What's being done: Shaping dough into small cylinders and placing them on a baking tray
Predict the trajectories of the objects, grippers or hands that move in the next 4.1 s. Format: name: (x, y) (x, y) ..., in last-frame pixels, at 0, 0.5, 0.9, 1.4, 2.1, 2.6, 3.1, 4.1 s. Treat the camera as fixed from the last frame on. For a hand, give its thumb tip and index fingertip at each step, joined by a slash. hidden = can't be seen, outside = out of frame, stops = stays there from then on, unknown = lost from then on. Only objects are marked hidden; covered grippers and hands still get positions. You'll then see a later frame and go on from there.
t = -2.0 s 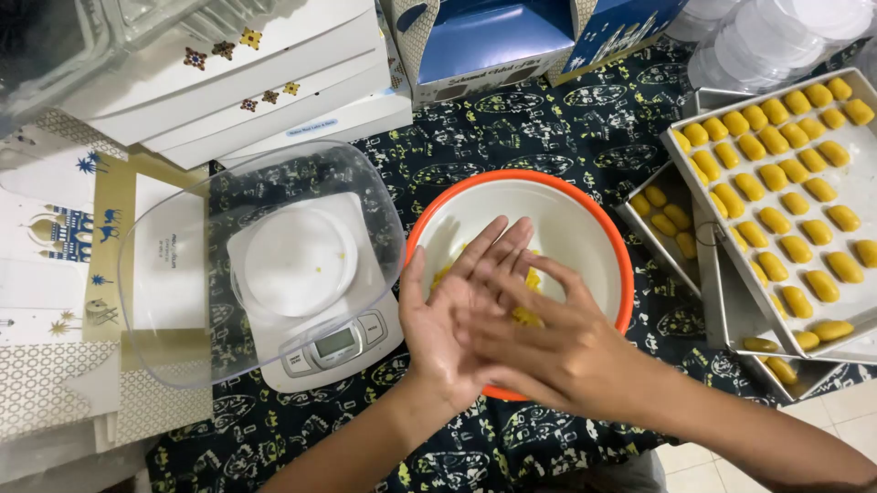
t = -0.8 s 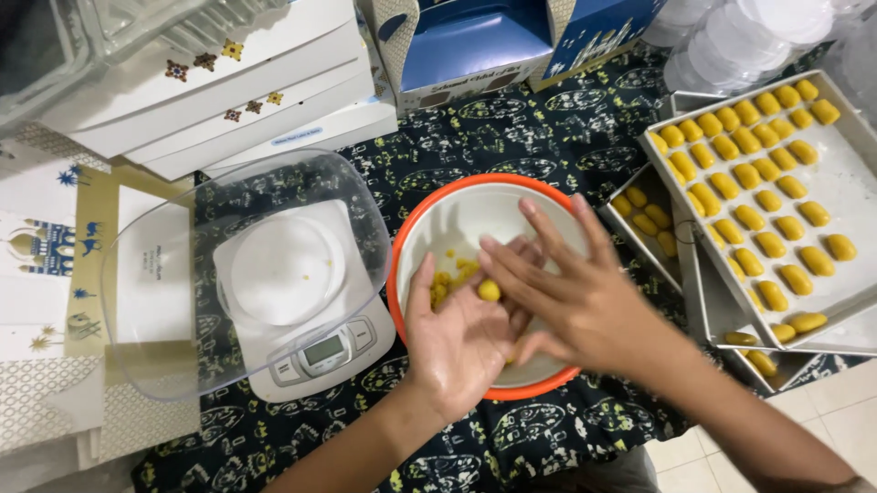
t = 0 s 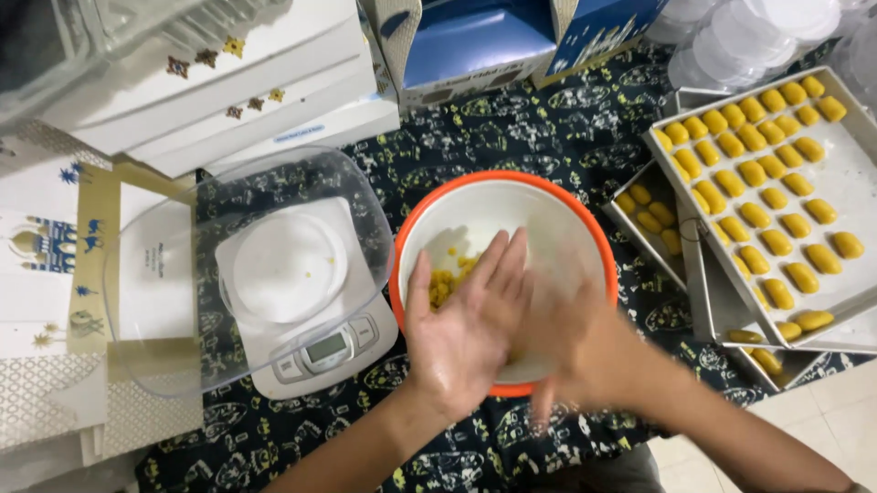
small yellow dough piece: (489, 305) (480, 323) (473, 338) (475, 329) (490, 285) (480, 308) (487, 320) (490, 324)
left hand: (421, 255)/(510, 229) (426, 252)/(516, 231) (418, 251)/(514, 228) (419, 253)/(513, 228) (425, 249)/(516, 223) (424, 243)/(516, 224) (446, 246)/(523, 251) (448, 248)/(518, 258)
right hand: (539, 418)/(482, 298) (546, 428)/(486, 289) outside/(450, 374) (547, 476)/(454, 363) (542, 403)/(490, 275) (525, 392)/(514, 307) (513, 321)/(467, 297) (504, 328)/(484, 301)

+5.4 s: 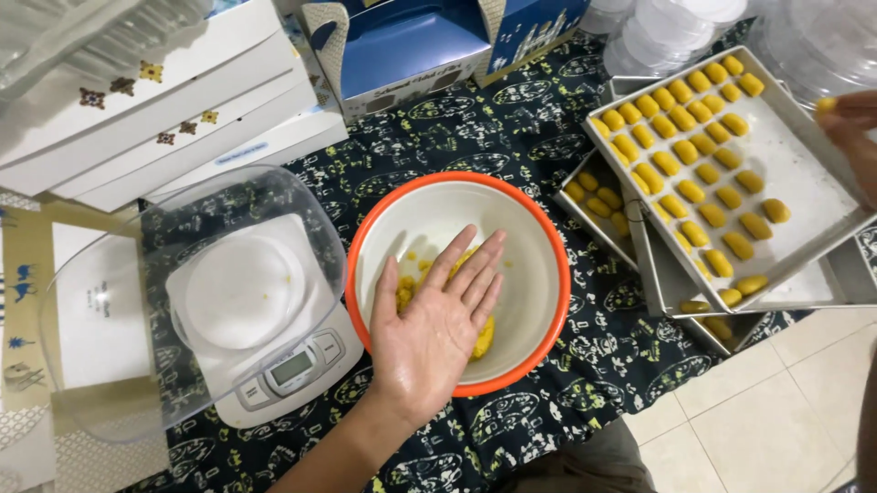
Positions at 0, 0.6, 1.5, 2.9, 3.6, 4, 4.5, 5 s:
small yellow dough piece: (825, 105) (751, 104) (745, 112) stops
small yellow dough piece: hidden hidden hidden hidden (475, 241) (451, 264) (427, 301) (414, 297)
left hand: (392, 256)/(477, 226) (391, 256)/(473, 223) (381, 261)/(465, 232) (359, 263)/(436, 238) (351, 261)/(423, 236) (348, 268)/(409, 227) (374, 257)/(449, 231) (353, 266)/(430, 227)
right hand: (824, 113)/(830, 103) (747, 109)/(763, 101) (782, 57)/(785, 53) (482, 255)/(494, 262) (475, 233)/(478, 236) (465, 281)/(449, 255) (453, 312)/(440, 300) (504, 254)/(462, 249)

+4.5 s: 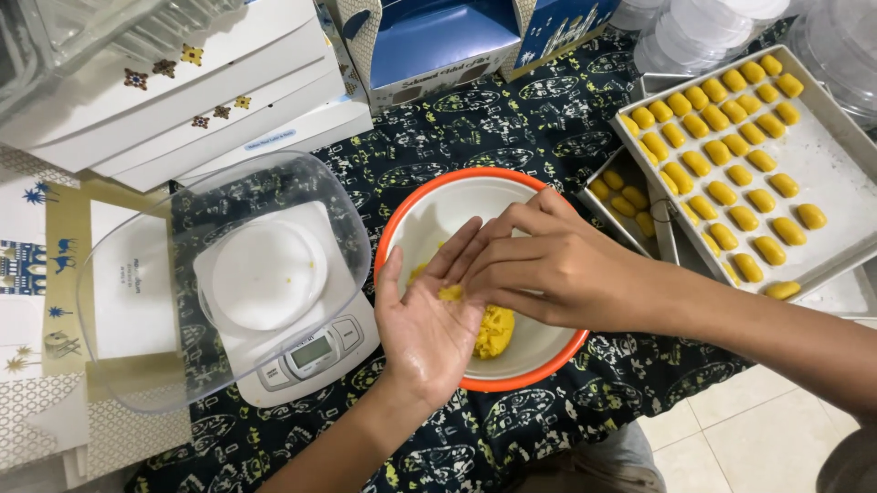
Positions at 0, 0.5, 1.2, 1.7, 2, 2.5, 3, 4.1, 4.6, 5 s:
small yellow dough piece: (451, 292) (437, 287) (438, 286) (436, 284) (444, 286) (445, 287) (441, 289) (429, 289) stops
left hand: (400, 246)/(474, 224) (380, 254)/(456, 219) (380, 251)/(458, 219) (378, 251)/(453, 216) (388, 251)/(463, 220) (391, 252)/(466, 223) (385, 252)/(462, 221) (371, 265)/(438, 215) stops
right hand: (478, 302)/(465, 290) (526, 250)/(485, 244) (510, 251)/(502, 258) (505, 233)/(485, 214) (472, 276)/(461, 267) (457, 292)/(421, 268) (452, 309)/(420, 291) (492, 350)/(479, 322) (486, 334)/(489, 319) (488, 316)/(479, 314)

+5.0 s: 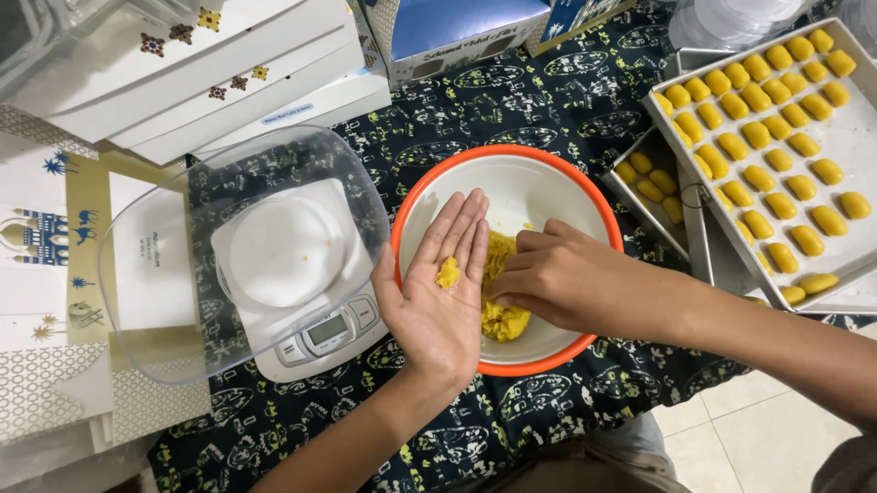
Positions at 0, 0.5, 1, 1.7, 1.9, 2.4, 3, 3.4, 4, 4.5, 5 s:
small yellow dough piece: (448, 273) (449, 273) (457, 275) (450, 273) (451, 273) (458, 290) (467, 311) (482, 320) (486, 297) (490, 279) hidden
left hand: (386, 243)/(461, 195) (387, 240)/(465, 196) (397, 242)/(477, 197) (386, 234)/(470, 192) (382, 235)/(461, 192) (385, 233)/(478, 196) (386, 236)/(484, 193) (401, 238)/(494, 197) (408, 230)/(512, 202) (412, 228)/(513, 206) (414, 215)/(520, 207)
right hand: (504, 302)/(495, 300) (506, 303)/(503, 296) (499, 273)/(471, 244) (466, 312)/(444, 287) (463, 294)/(446, 239) (470, 314)/(444, 302) (487, 312)/(452, 301) (484, 330)/(472, 315) (494, 366)/(483, 308) (530, 328)/(493, 274) (558, 366)/(503, 302)

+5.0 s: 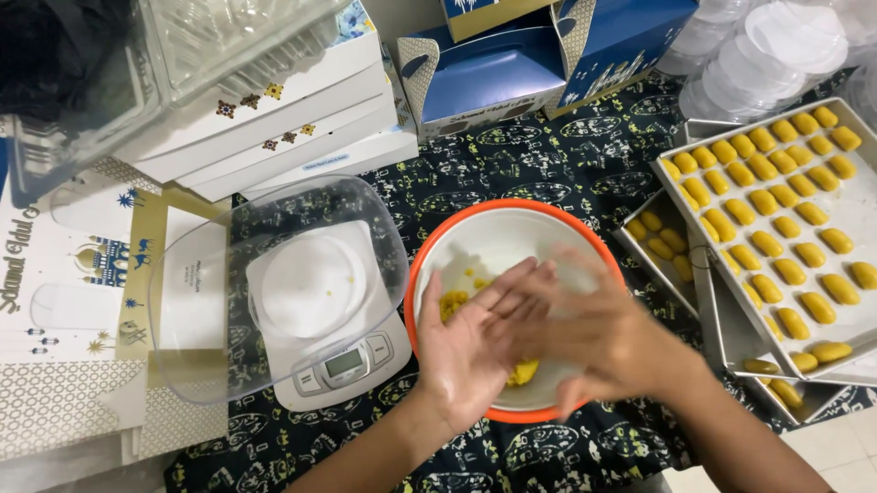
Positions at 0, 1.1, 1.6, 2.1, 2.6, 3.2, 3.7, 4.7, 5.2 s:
small yellow dough piece: hidden (488, 347) (493, 322) (497, 299) (495, 306) (493, 315) (490, 314) (486, 313) (474, 324)
left hand: (436, 265)/(532, 263) (460, 271)/(538, 266) (472, 275)/(536, 257) (470, 276)/(510, 267) (474, 275)/(529, 255) (476, 277)/(524, 259) (473, 277)/(518, 246) stops
right hand: (559, 414)/(512, 350) (569, 470)/(486, 386) (553, 435)/(527, 384) (533, 389)/(486, 273) (563, 421)/(500, 328) (552, 335)/(488, 299) (537, 417)/(480, 302) (551, 419)/(486, 301) (545, 456)/(472, 324)

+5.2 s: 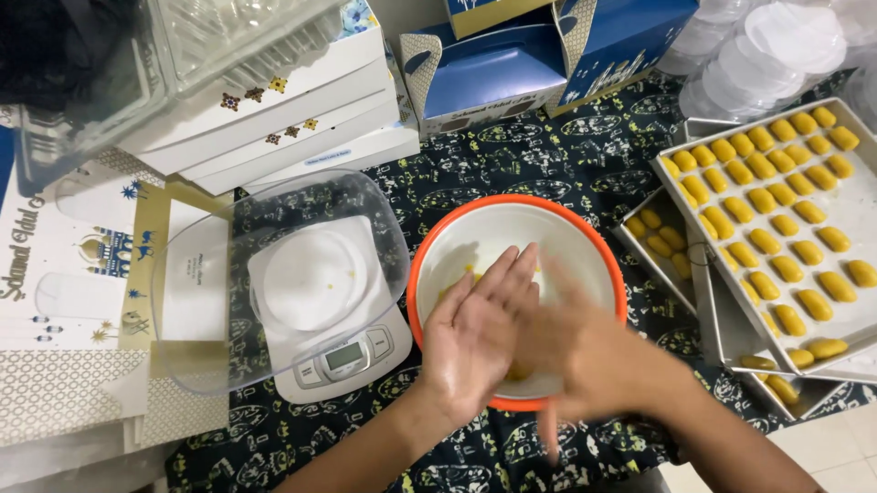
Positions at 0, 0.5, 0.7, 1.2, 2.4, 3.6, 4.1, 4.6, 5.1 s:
small yellow dough piece: (476, 319) (464, 330) (471, 328) (491, 317) (493, 317) (489, 324) (593, 358) outside (872, 162)
left hand: (470, 272)/(518, 246) (469, 272)/(518, 246) (469, 271)/(513, 245) (470, 274)/(520, 252) (467, 278)/(516, 249) (461, 280)/(513, 245) (446, 273)/(511, 242) (451, 270)/(525, 238) (443, 275)/(532, 242)
right hand: (545, 449)/(473, 318) (540, 453)/(465, 330) (534, 429)/(473, 311) (489, 349)/(488, 294) (494, 341)/(488, 297) (491, 339)/(484, 313) (593, 374)/(587, 343) outside (866, 160)/outside

